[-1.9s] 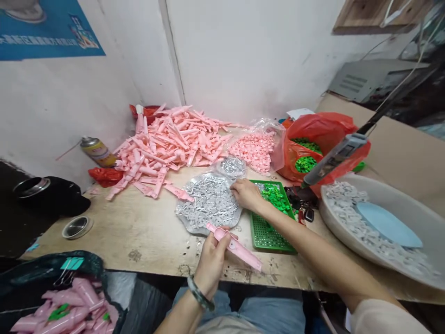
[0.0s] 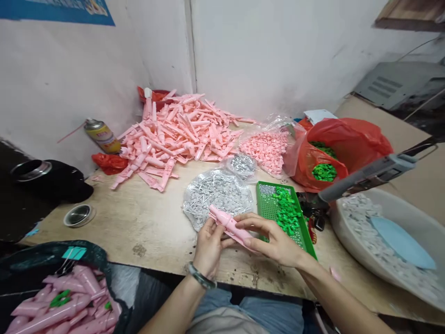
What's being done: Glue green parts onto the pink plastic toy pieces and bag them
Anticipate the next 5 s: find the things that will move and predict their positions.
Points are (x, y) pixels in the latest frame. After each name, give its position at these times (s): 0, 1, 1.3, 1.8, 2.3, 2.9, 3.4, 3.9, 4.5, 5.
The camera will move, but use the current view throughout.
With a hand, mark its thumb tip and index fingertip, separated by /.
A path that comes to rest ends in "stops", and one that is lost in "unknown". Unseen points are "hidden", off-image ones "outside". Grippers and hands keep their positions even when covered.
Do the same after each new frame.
pink plastic toy shell half: (232, 231) (236, 228) (238, 225) (237, 227) (239, 220) (243, 224) (258, 245) (281, 257) (279, 252) (273, 234)
pink plastic toy shell half: (232, 225) (236, 224) (238, 222) (237, 224) (237, 218) (240, 220) (253, 242) (275, 253) (272, 248) (269, 230)
left hand: (229, 220)/(226, 215) (235, 220)/(237, 215) (242, 216)/(237, 214) (240, 215)/(236, 215) (238, 212)/(237, 208) (246, 214)/(242, 208) (253, 219)/(253, 219) (275, 229)/(273, 228) (272, 223)/(271, 224) (271, 223)/(262, 216)
right hand: (240, 238)/(235, 229) (245, 234)/(237, 219) (245, 235)/(236, 220) (241, 235)/(233, 223) (244, 230)/(238, 215) (253, 239)/(250, 234) (342, 316)/(337, 326) (342, 308)/(349, 306) (349, 308)/(355, 307) (306, 208)/(293, 206)

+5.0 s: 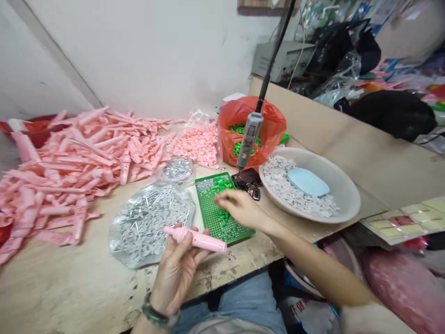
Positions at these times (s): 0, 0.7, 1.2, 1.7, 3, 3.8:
pink plastic toy shell half: (195, 241) (160, 242) (162, 242) hidden (176, 248) (180, 249)
pink plastic toy shell half: (195, 238) (160, 238) (162, 238) hidden (176, 246) (181, 247)
left hand: (190, 232)/(185, 227) (163, 231)/(157, 234) (168, 231)/(162, 239) unknown
right hand: (224, 198)/(218, 200) (209, 156)/(208, 156) (213, 152)/(211, 153) (187, 246)/(192, 218) (238, 215)/(233, 215) (197, 247)/(194, 238)

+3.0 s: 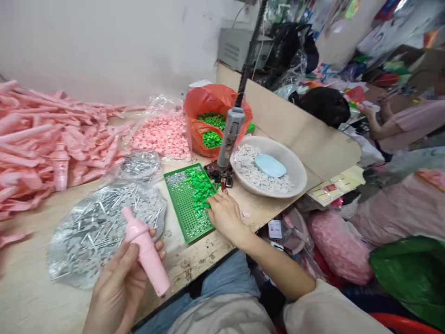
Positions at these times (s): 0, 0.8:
left hand: (142, 240)/(143, 229) (152, 232)/(157, 227)
right hand: (212, 205)/(208, 206) (170, 246)/(167, 237)

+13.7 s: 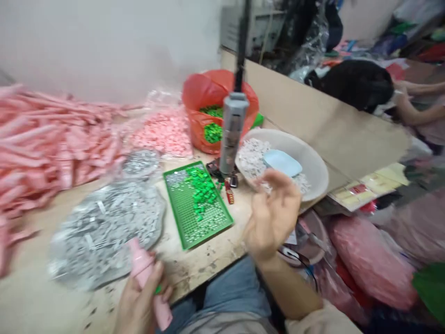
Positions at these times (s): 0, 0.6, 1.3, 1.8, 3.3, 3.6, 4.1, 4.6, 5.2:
pink plastic toy shell half: hidden (140, 272) (147, 260) (144, 259) hidden hidden hidden hidden hidden
pink plastic toy shell half: hidden (138, 272) (146, 259) (143, 258) hidden hidden hidden hidden hidden
grey electric screwdriver: (232, 132) (208, 150) (204, 156) (207, 148) hidden hidden hidden hidden hidden
pink plastic toy shell half: hidden hidden hidden hidden hidden hidden (25, 211) (91, 301) (82, 286)

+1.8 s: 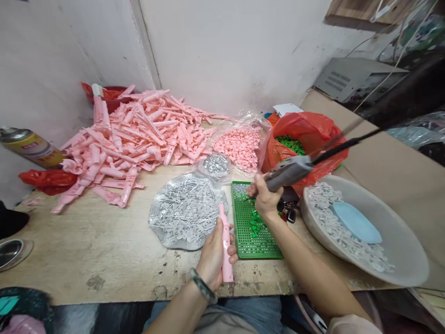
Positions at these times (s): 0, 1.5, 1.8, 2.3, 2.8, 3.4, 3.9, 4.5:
grey electric screwdriver: (286, 173) (344, 156) stops
pink plastic toy shell half: hidden hidden hidden (163, 172) (203, 256) (190, 241) (196, 241) (185, 252)
left hand: (222, 215)/(233, 226) (116, 224)/(120, 212) (187, 164)/(185, 159) (165, 184)/(160, 189) (196, 233)/(202, 245) (193, 228)/(200, 235) (200, 230)/(207, 238) (186, 237)/(195, 248)
right hand: (255, 175)/(260, 185) (241, 214)/(250, 203) (213, 169)/(210, 169) (210, 169)/(209, 169) (212, 172)/(210, 172) (198, 234)/(197, 236) (207, 243)/(203, 246) (193, 241)/(189, 244)

